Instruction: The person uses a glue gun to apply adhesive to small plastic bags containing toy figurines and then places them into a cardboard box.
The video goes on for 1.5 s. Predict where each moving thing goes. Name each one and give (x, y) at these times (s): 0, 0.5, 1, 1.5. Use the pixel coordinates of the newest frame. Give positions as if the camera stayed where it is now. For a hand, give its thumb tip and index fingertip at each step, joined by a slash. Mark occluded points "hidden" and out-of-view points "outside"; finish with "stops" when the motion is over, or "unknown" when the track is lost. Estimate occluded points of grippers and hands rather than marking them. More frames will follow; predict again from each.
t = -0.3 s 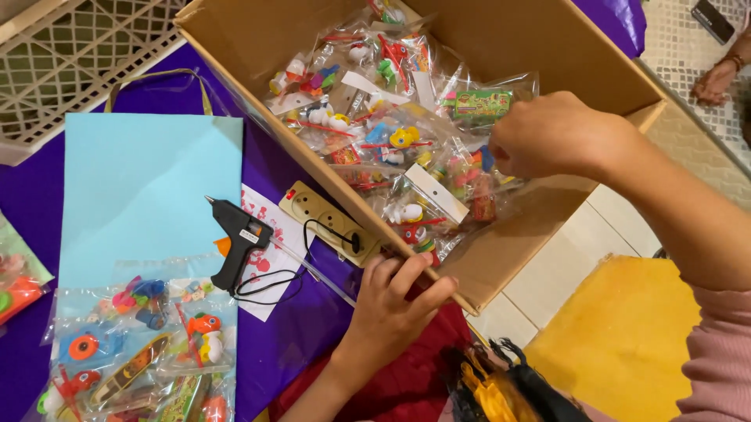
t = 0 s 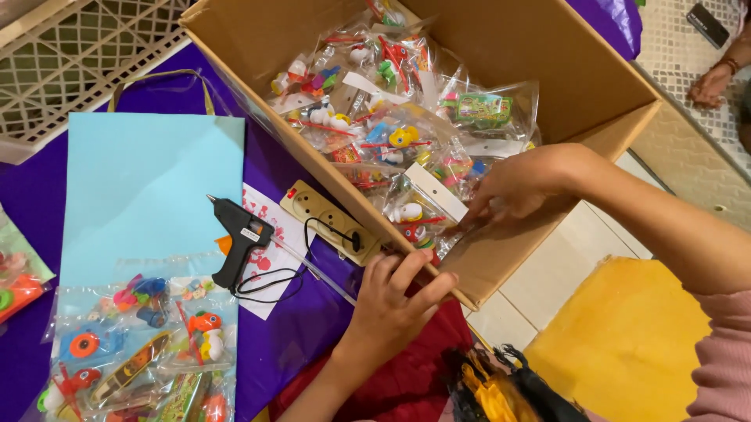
clear toy bag with red packet, blue toy and white header: (472, 191) (447, 197) (500, 134) (254, 284)
left hand: (438, 280)/(451, 277) (428, 286)/(450, 281) (447, 328)/(440, 277) (245, 346)/(221, 306)
right hand: (496, 217)/(468, 228) (463, 214)/(452, 219) (485, 213)/(454, 202) (292, 353)/(274, 341)

